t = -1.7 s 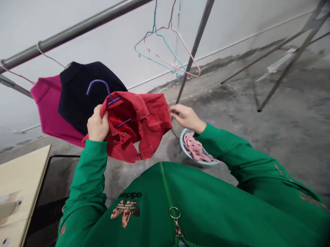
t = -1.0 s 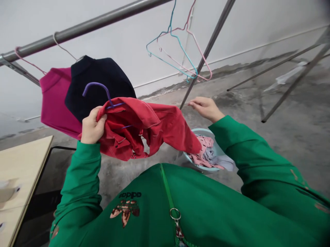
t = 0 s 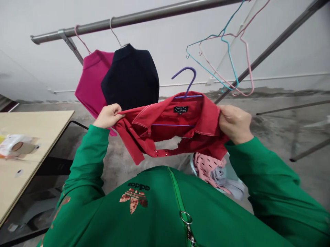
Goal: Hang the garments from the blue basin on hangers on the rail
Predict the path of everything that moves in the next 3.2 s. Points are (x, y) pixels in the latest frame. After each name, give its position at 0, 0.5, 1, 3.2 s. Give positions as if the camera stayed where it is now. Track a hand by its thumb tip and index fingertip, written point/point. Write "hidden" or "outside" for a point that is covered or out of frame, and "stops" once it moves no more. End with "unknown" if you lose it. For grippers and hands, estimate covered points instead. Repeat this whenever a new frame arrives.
red collared shirt: (173, 127) (174, 127) (171, 126) (154, 105)
purple hanger: (186, 94) (179, 96) (173, 97) (152, 34)
left hand: (126, 116)/(119, 117) (141, 115)/(141, 113) (141, 109)/(142, 110) (140, 146)/(143, 142)
right hand: (221, 112)/(212, 112) (207, 113)/(199, 115) (206, 117)/(199, 118) (159, 74)/(156, 75)

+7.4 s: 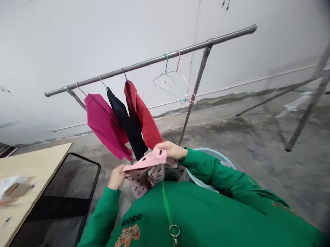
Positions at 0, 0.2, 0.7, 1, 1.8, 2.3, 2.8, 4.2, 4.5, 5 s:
pink top with black dashes: (150, 170) (148, 172) (142, 180) (142, 179) (145, 157) (134, 165) (140, 163) (147, 166) (138, 164) (131, 169)
turquoise hanger: (167, 76) (167, 76) (165, 75) (169, 70) (171, 142) (153, 148) (159, 142) (147, 140) (146, 137) (134, 138)
left hand: (129, 173)/(130, 171) (127, 164)/(127, 163) (139, 166)/(139, 171) (137, 164)/(138, 169) (135, 141)/(133, 147) (149, 155)/(150, 155) (122, 158)/(121, 156) (138, 157)/(136, 158) (129, 152)/(127, 154) (116, 156)/(117, 158)
right hand: (156, 158)/(153, 156) (168, 154)/(161, 148) (172, 90)/(172, 90) (178, 87)/(176, 92) (180, 149)/(173, 151) (151, 158)/(155, 163) (161, 146)/(159, 150) (155, 144)/(155, 139) (154, 164)/(148, 159) (153, 168)/(148, 166)

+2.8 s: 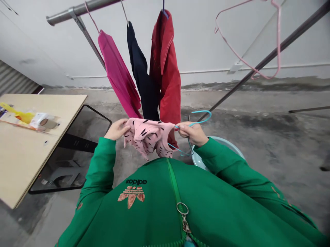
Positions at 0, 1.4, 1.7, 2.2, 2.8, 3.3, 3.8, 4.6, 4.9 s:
pink top with black dashes: (148, 136) (155, 141) (146, 137) (138, 139) (143, 137) (148, 134) (141, 141) (143, 138) (144, 133)
turquoise hanger: (186, 128) (171, 122) (167, 113) (150, 111) (132, 110) (140, 113) (140, 106) (138, 113) (132, 104)
left hand: (131, 127)/(130, 123) (148, 130)/(146, 130) (140, 123)/(137, 125) (124, 125)/(125, 126) (114, 125)/(115, 127) (119, 125)/(118, 129) (119, 121)/(118, 126) (115, 125)/(112, 129) (112, 119)/(112, 124)
right hand: (179, 126)/(174, 130) (173, 123)/(174, 116) (163, 141)/(158, 134) (160, 143)/(155, 139) (176, 135)/(178, 136) (186, 129)/(186, 131) (195, 114)/(193, 114) (176, 128)/(179, 130) (177, 136)/(172, 130)

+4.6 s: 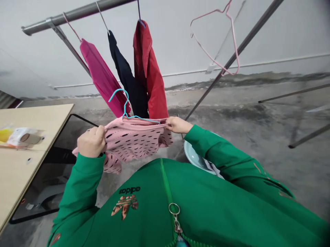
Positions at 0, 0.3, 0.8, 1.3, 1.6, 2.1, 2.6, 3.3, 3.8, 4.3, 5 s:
pink top with black dashes: (135, 139) (135, 134) (142, 127) (150, 126) (154, 127) (149, 120) (147, 126) (160, 126) (168, 124) (221, 143) (195, 93)
turquoise hanger: (126, 115) (120, 108) (131, 108) (143, 93) (140, 102) (126, 95) (125, 102) (158, 95) (178, 87) (216, 87) (201, 8)
left hand: (105, 130)/(103, 135) (101, 124)/(102, 129) (109, 122)/(110, 126) (110, 124)/(111, 124) (122, 123)/(123, 116) (114, 108)/(115, 113) (113, 113)/(115, 115) (128, 110)/(130, 111) (128, 105)/(129, 107) (152, 98)/(159, 90) (155, 99)/(158, 90)
right hand: (166, 127)/(168, 128) (167, 133)/(161, 128) (172, 114)/(171, 114) (182, 99)/(177, 101) (176, 102)/(177, 106) (180, 108)/(180, 105) (183, 117)/(177, 105) (196, 109)/(190, 109) (208, 116)/(208, 121) (277, 135)/(266, 134) (210, 43)/(220, 56)

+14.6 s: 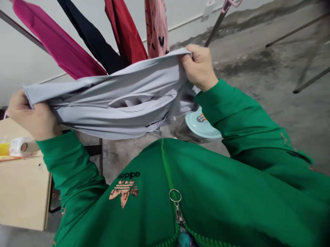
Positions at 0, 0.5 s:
light grey garment: (116, 99) (107, 100)
right hand: (179, 51)/(182, 67) (178, 76)/(178, 72)

